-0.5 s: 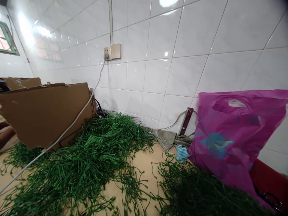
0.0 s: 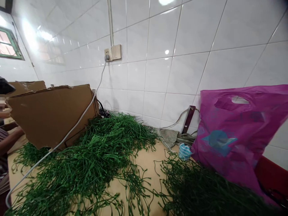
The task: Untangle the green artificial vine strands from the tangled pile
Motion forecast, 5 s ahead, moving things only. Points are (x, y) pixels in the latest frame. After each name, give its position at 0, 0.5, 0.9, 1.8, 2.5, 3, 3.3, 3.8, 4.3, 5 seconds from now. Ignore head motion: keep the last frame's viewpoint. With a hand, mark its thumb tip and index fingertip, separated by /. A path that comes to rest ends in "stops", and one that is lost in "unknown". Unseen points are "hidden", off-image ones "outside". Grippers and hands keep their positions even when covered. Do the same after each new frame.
green artificial vine sprig: hidden outside outside outside outside (160, 192) (161, 161) (177, 153) (181, 158) (190, 171)

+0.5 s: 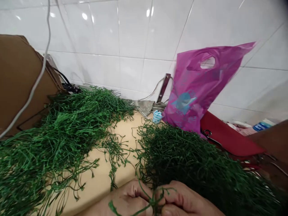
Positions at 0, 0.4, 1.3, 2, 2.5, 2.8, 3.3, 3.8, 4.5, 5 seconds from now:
green artificial vine sprig: (152, 203) (146, 178) (153, 164) (134, 165) (130, 149) (131, 124) (146, 114) (150, 118) (156, 127) (161, 126)
left hand: (159, 205)/(139, 210) (154, 180)/(141, 192) (158, 166)/(156, 171) (143, 148)/(140, 163) (148, 147)/(145, 150) (151, 122)/(150, 127) (171, 127)/(163, 132) (169, 129)/(161, 134) (173, 132)/(170, 134) (174, 130)/(171, 134)

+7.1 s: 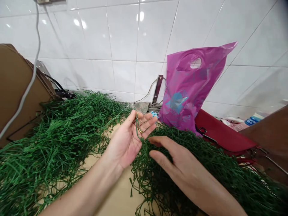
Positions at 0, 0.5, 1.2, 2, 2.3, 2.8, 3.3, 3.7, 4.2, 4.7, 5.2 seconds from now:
green artificial vine sprig: (139, 131) (149, 133) (142, 122) (145, 125) (132, 102) (141, 106) (159, 135) (159, 144) (146, 138) (161, 127) (152, 108)
left hand: (135, 111)/(142, 116) (158, 126)/(163, 125) (143, 113)/(147, 116) (159, 128)/(155, 126) (151, 122)/(151, 122) (156, 130)/(155, 129) (161, 133)/(155, 142) (161, 136)/(155, 147) (152, 122)/(149, 135) (162, 129)/(158, 135) (163, 129)/(161, 134)
right hand: (152, 150)/(148, 141) (154, 137)/(153, 146) (176, 133)/(171, 136) (157, 139)/(158, 144) (168, 133)/(167, 136) (180, 129)/(175, 120) (167, 136)/(163, 138) (165, 142)/(163, 146) (183, 144)/(184, 150) (168, 135)/(162, 133) (167, 134)/(166, 138)

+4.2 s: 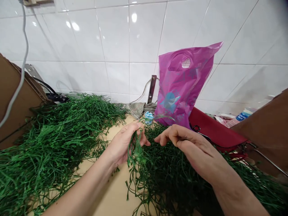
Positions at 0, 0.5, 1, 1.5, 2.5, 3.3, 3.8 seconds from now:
green artificial vine sprig: (139, 139) (154, 128) (144, 109) (143, 108) (152, 136) (148, 133) (155, 135)
left hand: (144, 123)/(142, 136) (154, 129)/(151, 136) (155, 129)/(153, 134) (142, 116)/(140, 124) (154, 128)/(146, 142) (153, 133)/(148, 138) (153, 139)/(152, 140)
right hand: (175, 143)/(176, 149) (160, 135)/(155, 133) (160, 134)/(159, 138) (171, 138)/(170, 145) (156, 135)/(162, 149) (158, 135)/(155, 145) (153, 138)/(152, 140)

